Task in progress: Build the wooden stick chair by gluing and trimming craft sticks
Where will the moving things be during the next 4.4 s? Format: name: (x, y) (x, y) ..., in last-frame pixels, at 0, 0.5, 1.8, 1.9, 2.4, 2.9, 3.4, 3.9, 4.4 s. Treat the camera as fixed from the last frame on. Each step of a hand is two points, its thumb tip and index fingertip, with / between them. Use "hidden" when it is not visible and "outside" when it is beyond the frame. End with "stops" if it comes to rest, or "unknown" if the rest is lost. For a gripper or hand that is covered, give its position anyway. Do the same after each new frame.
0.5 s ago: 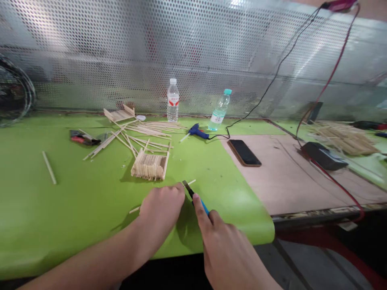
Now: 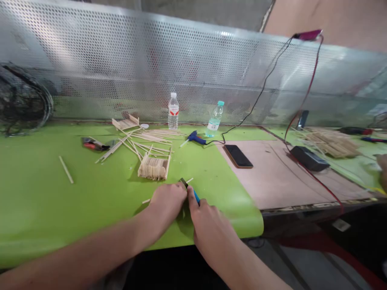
blue utility knife: (195, 196) (195, 195) (226, 177) (217, 184) (212, 185) (210, 184) (192, 192) stops
long wooden stick: (167, 191) hidden (160, 186) (161, 188) (168, 185) stops
right hand: (206, 225)/(190, 192) (208, 221)/(191, 190) (227, 189)/(223, 168) (221, 189)/(214, 168) (217, 193)/(209, 172) (218, 199)/(208, 174) (207, 217)/(192, 187) (207, 217)/(190, 189) (208, 212)/(193, 185)

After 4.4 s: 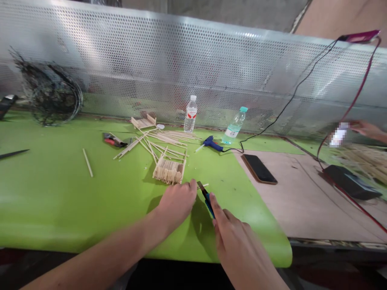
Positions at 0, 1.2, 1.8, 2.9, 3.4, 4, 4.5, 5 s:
blue utility knife: (209, 205) (206, 208) (209, 205) (205, 203) (206, 200) (233, 178) (221, 177) (221, 177)
long wooden stick: (183, 189) (183, 191) (182, 193) (182, 191) (178, 190) (176, 188) (157, 167) hidden
short wooden stick piece: hidden hidden hidden hidden (205, 190) (205, 190) (234, 217) (211, 184)
left hand: (183, 192)/(194, 187) (186, 189)/(189, 191) (183, 193)/(192, 190) (182, 191)/(190, 188) (184, 190)/(189, 189) (180, 192)/(190, 186) (157, 174)/(162, 175) (158, 174)/(162, 163)
right hand: (226, 231)/(210, 197) (224, 237)/(206, 196) (219, 234)/(201, 198) (219, 229)/(204, 194) (215, 228)/(199, 194) (243, 186)/(233, 167) (242, 216)/(237, 211) (222, 184)/(219, 188)

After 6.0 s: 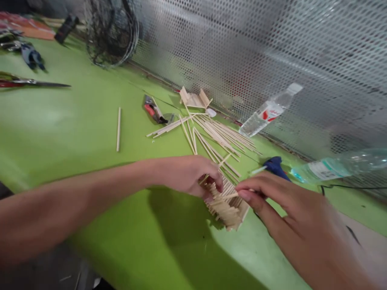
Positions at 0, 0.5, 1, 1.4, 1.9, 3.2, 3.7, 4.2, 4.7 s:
short wooden stick piece: (233, 195) (226, 184) (238, 177) (247, 183) (247, 186) (228, 192) stops
left hand: (209, 200)/(218, 195) (208, 196)/(218, 199) (227, 204)/(226, 193) (224, 188)/(228, 191) (215, 191)/(225, 190) (214, 195)/(217, 201) (214, 194)/(216, 199) (213, 197)/(213, 198) (209, 199)/(213, 198)
right hand: (242, 192)/(239, 193) (243, 190)/(236, 190) (251, 182)/(244, 179) (248, 187)/(240, 183) (245, 188)/(241, 192) (230, 195)/(226, 197) (227, 197)/(227, 196) (230, 194)/(224, 191) (227, 193)/(223, 194)

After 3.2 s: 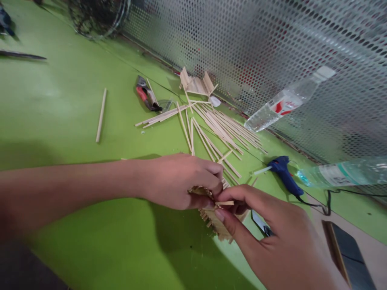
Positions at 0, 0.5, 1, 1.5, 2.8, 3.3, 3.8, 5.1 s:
short wooden stick piece: (224, 203) (221, 203) (221, 201) (222, 202) (219, 204) stops
left hand: (207, 202)/(209, 210) (207, 201)/(209, 206) (205, 203)/(205, 204) (202, 204)/(206, 204) (201, 207)/(198, 205) (200, 205)/(201, 205) (198, 206)/(198, 205) (203, 205)/(204, 204)
right hand: (226, 205)/(221, 207) (222, 205)/(222, 205) (227, 204)/(219, 200) (223, 202)/(218, 202) (216, 204)/(218, 209) (215, 208)/(215, 212) (215, 209)/(216, 214) (220, 206)/(217, 198)

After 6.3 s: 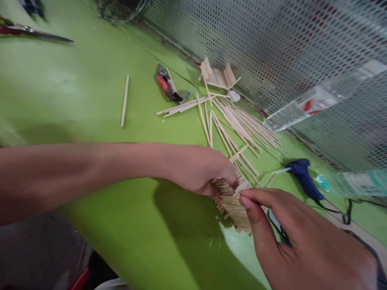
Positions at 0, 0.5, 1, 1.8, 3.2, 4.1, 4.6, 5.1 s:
right hand: (249, 205)/(244, 199) (243, 198)/(238, 198) (243, 195)/(239, 197) (240, 196)/(237, 198) (245, 197)/(241, 197) (242, 198)/(237, 196) (238, 197)/(236, 194) (237, 196)/(236, 191)

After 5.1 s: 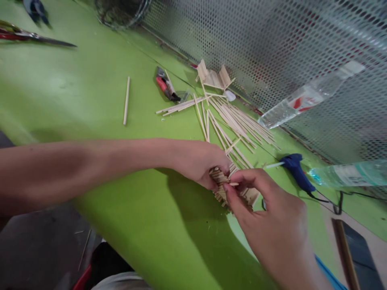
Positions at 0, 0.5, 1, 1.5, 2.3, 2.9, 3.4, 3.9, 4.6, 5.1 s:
wooden stick chair frame: (233, 191) (231, 190) (233, 190) (236, 190) (241, 193) (238, 190) (237, 193) (230, 186) (248, 163) (246, 139)
blue hot glue gun: (296, 168) (296, 168) (296, 168) (296, 168) (296, 168) (293, 165) (310, 159) (360, 164) outside outside
left hand: (217, 188)/(218, 190) (220, 198)/(221, 190) (220, 192)/(220, 190) (219, 195)/(223, 187) (232, 208)/(238, 195) (228, 205)/(235, 189) (224, 211)/(234, 190) (226, 170)/(215, 166) (243, 142)/(237, 148) (228, 127)/(229, 134)
right hand: (233, 186)/(231, 181) (233, 185)/(233, 180) (235, 185)/(237, 178) (263, 178)/(255, 171) outside/(385, 143) (287, 172)/(291, 169) (306, 170)/(304, 162) unknown

